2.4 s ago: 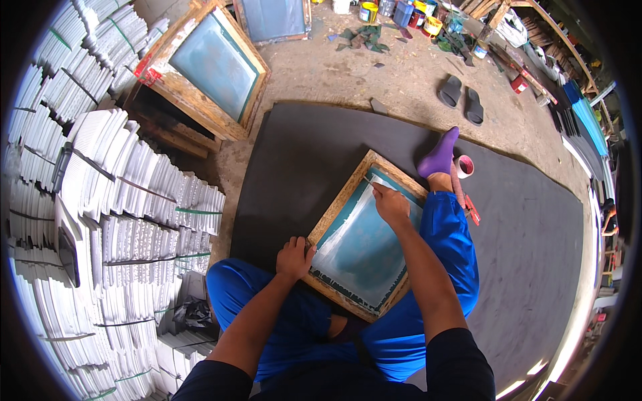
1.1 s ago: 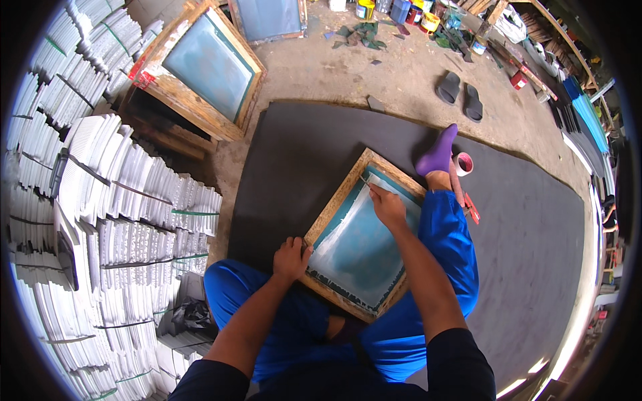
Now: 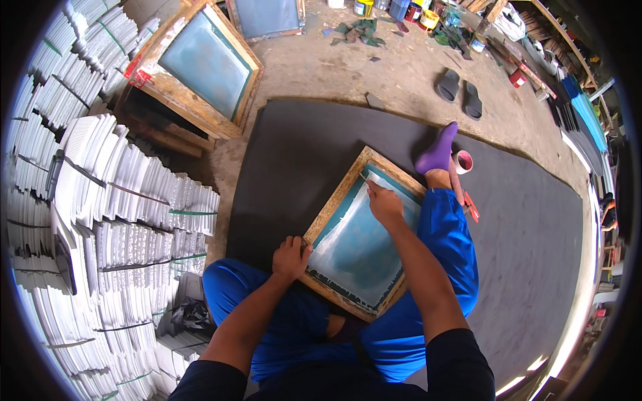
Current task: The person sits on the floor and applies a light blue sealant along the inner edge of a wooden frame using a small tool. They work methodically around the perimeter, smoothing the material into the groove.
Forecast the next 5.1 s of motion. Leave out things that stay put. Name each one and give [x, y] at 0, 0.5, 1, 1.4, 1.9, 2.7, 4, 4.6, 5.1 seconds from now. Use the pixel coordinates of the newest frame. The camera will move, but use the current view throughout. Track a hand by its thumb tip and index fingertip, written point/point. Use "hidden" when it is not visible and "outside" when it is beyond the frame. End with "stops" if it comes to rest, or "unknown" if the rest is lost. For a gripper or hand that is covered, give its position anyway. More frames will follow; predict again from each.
small red-handled screwdriver: [367, 182] [369, 183] [372, 180] [372, 183] [369, 181] [369, 185] [369, 176] [377, 174] [375, 178]
right hand: [370, 190]/[368, 183] [373, 184]/[368, 184] [376, 187]/[376, 180] [374, 189]/[374, 182] [371, 189]/[371, 181] [373, 184]/[366, 185] [374, 184]/[374, 172] [378, 177]/[377, 172] [377, 185]/[376, 176]

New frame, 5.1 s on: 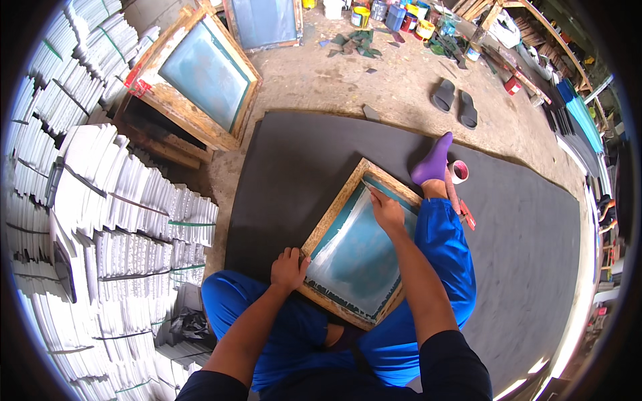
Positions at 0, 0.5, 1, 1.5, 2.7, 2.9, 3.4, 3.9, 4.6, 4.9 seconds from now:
wooden screen-printing frame with blue mesh: [359, 246] [359, 246] [359, 246] [355, 246] [373, 240] [386, 246] [415, 241] [433, 249] [425, 250] [427, 264]
small red-handled screwdriver: [370, 189] [369, 188] [369, 190] [364, 191] [415, 232] [438, 230] [475, 242] [478, 268] [471, 272] [474, 297]
left hand: [309, 259]/[297, 256] [308, 259]/[297, 256] [308, 258]/[296, 255] [307, 260]/[294, 255] [311, 236]/[300, 224] [331, 221]/[323, 208] [395, 193]/[393, 179] [418, 202]/[420, 191] [378, 177]/[392, 169] [374, 177]/[390, 169]
right hand: [372, 196]/[372, 188] [369, 195]/[369, 187] [369, 196]/[369, 187] [368, 190]/[363, 193] [404, 240]/[414, 239] [429, 236]/[436, 236] [462, 240]/[476, 242] [470, 269]/[479, 270] [466, 273]/[473, 276] [468, 296]/[473, 301]

